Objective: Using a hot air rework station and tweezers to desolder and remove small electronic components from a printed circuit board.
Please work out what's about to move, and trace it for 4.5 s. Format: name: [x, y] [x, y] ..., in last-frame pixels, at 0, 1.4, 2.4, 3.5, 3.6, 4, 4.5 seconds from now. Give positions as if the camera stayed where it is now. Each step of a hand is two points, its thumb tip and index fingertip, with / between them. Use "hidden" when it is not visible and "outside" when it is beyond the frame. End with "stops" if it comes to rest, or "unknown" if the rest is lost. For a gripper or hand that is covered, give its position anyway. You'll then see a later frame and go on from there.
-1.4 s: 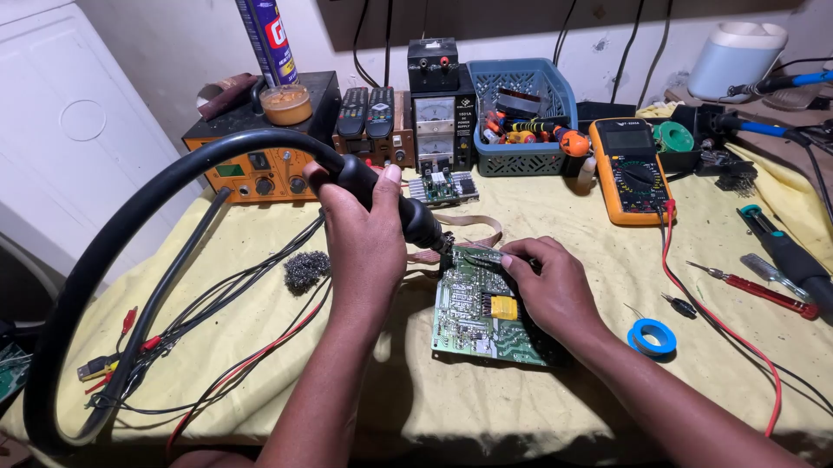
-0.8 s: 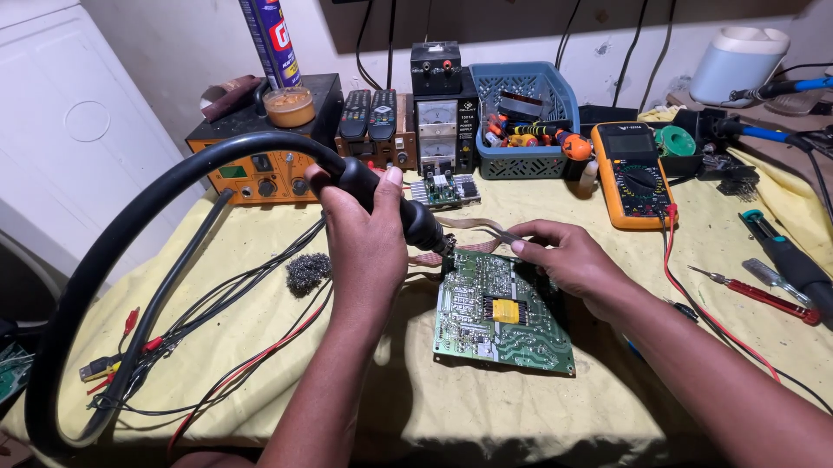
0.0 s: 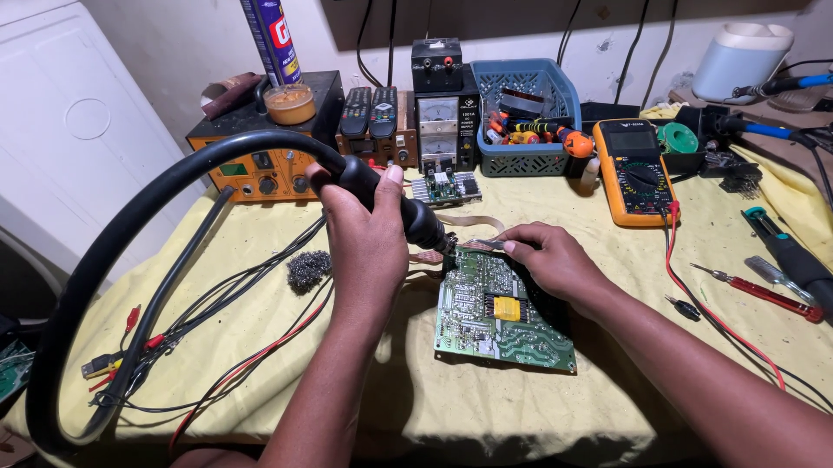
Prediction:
metal tweezers: [498, 243] [497, 245] [497, 246] [560, 263] [562, 269] [582, 298] [583, 308]
left hand: [386, 170]/[324, 161] [382, 170]/[326, 160] [383, 168]/[322, 159] [397, 175]/[347, 162] [400, 172]/[347, 162] [404, 167]/[364, 161] [398, 165]/[360, 164]
right hand: [507, 247]/[496, 241] [504, 245]/[492, 243] [505, 243]/[493, 243] [575, 266]/[556, 254] [578, 274]/[561, 259] [595, 302]/[573, 289] [596, 313]/[578, 296]

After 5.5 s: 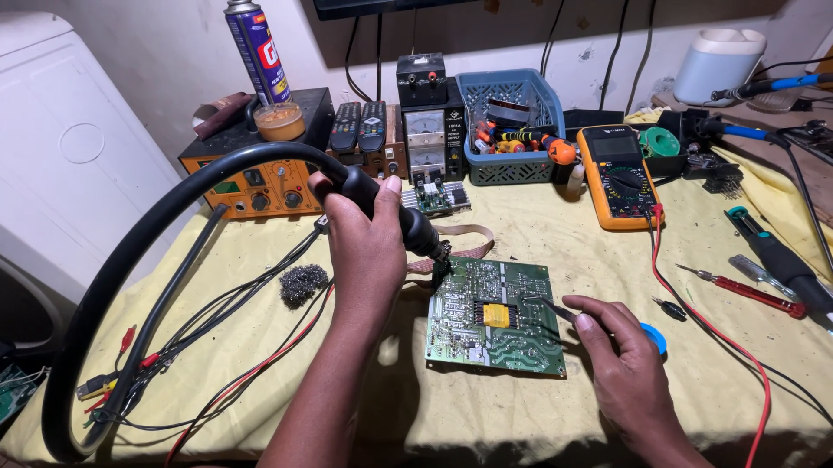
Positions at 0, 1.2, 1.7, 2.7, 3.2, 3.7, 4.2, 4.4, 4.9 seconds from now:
metal tweezers: [573, 316] [571, 316] [571, 311] [489, 261] stops
left hand: [389, 180]/[355, 178] [385, 183]/[345, 178] [381, 184]/[341, 179] [374, 190]/[312, 184] stops
right hand: [583, 319]/[565, 302] [581, 319]/[562, 301] [583, 318]/[565, 301] [504, 265]/[491, 249] stops

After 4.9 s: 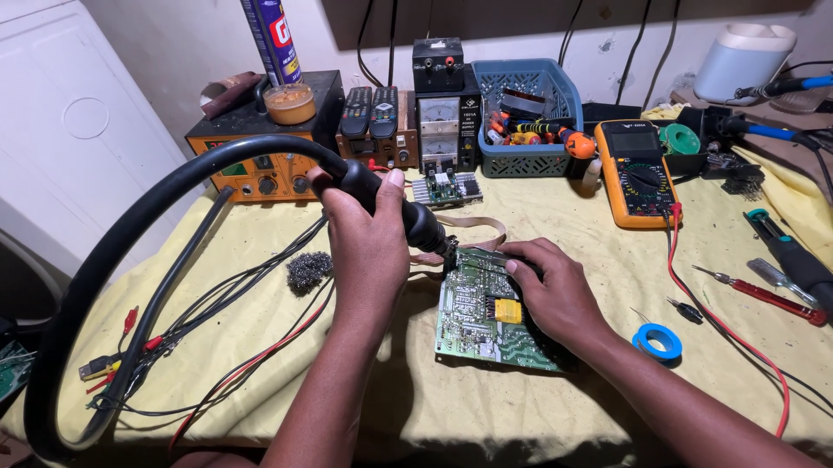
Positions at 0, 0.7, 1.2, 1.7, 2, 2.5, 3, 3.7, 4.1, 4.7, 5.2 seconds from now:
metal tweezers: [500, 257] [502, 259] [500, 257] [500, 258] [500, 257] [500, 257] [500, 257] [499, 259] [500, 258] [502, 258] [574, 283]
left hand: [388, 177]/[326, 166] [397, 176]/[336, 166] [388, 176]/[329, 165] [386, 179]/[331, 167] [386, 178]/[330, 167] [388, 177]/[329, 166] [385, 177]/[327, 164] [386, 177]/[329, 166] [387, 176]/[333, 167] [387, 177]/[331, 166] [391, 167]/[352, 164]
right hand: [512, 261]/[498, 247] [513, 259]/[497, 245] [512, 260]/[495, 246] [512, 261]/[495, 247] [512, 261]/[496, 248] [512, 261]/[496, 247] [512, 267]/[497, 248] [508, 264]/[496, 245] [508, 265]/[496, 246] [514, 263]/[501, 246] [580, 294]/[565, 276]

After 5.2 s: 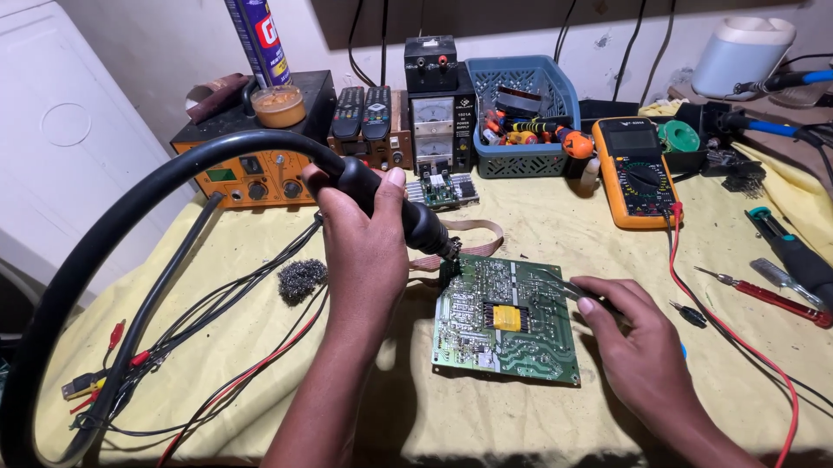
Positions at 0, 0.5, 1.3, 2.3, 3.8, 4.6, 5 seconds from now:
metal tweezers: [579, 290] [601, 321] [597, 323] [597, 324] [497, 262] stops
right hand: [586, 302]/[571, 282] [615, 333]/[601, 312] [611, 336]/[598, 314] [611, 336]/[598, 315] [510, 267]/[497, 260] stops

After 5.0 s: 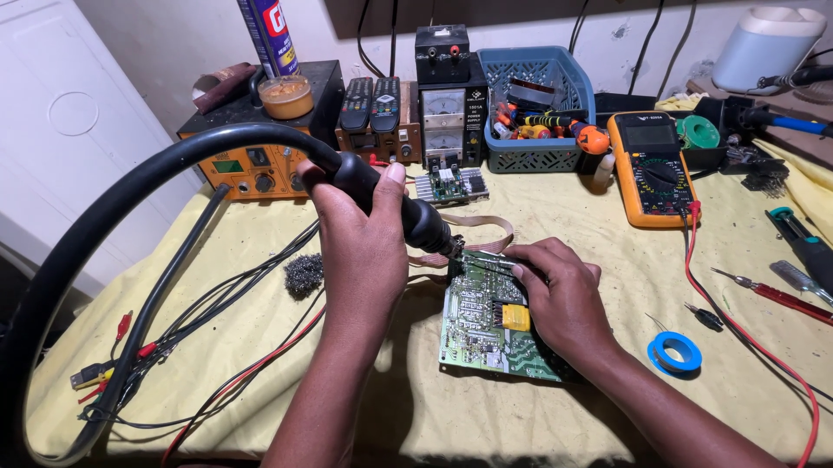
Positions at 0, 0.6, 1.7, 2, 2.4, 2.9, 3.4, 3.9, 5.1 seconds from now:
left hand: [391, 168]/[349, 162] [388, 169]/[324, 155] [389, 167]/[325, 153] [391, 168]/[324, 154] [389, 167]/[324, 154] [389, 166]/[322, 153] [390, 169]/[326, 154] [384, 170]/[316, 156] [386, 168]/[324, 154]

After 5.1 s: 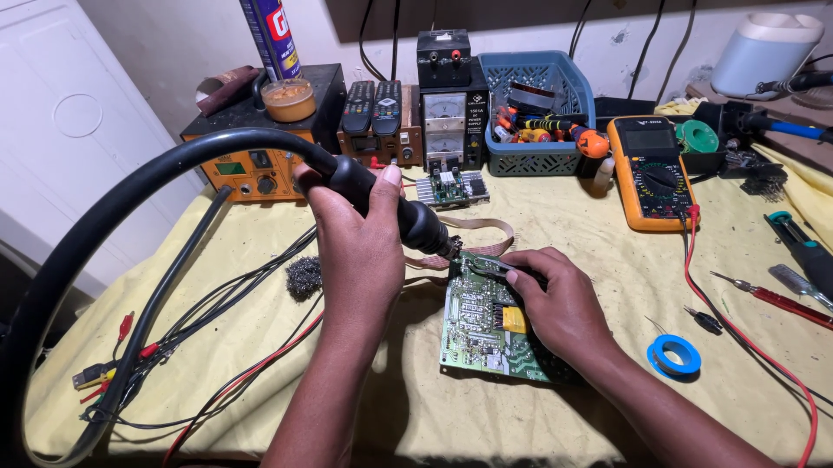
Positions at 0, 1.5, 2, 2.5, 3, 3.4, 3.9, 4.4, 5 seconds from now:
black hot air gun with hose: [383, 199] [398, 199] [392, 202] [393, 197] [392, 194] [399, 196] stops
metal tweezers: [502, 268] [557, 271] [600, 275] [617, 301] [613, 322] [610, 329] stops
left hand: [388, 170]/[326, 156] [402, 175]/[338, 161] [397, 172]/[352, 166] [400, 166]/[354, 163] [399, 164]/[353, 157] [407, 166]/[365, 164] [409, 169]/[360, 160] [408, 163]/[366, 161] [409, 169]/[371, 169]
right hand: [513, 272]/[503, 258] [553, 272]/[541, 254] [609, 284]/[595, 266] [628, 312]/[612, 296] [619, 332]/[607, 307] [613, 340]/[604, 312] stops

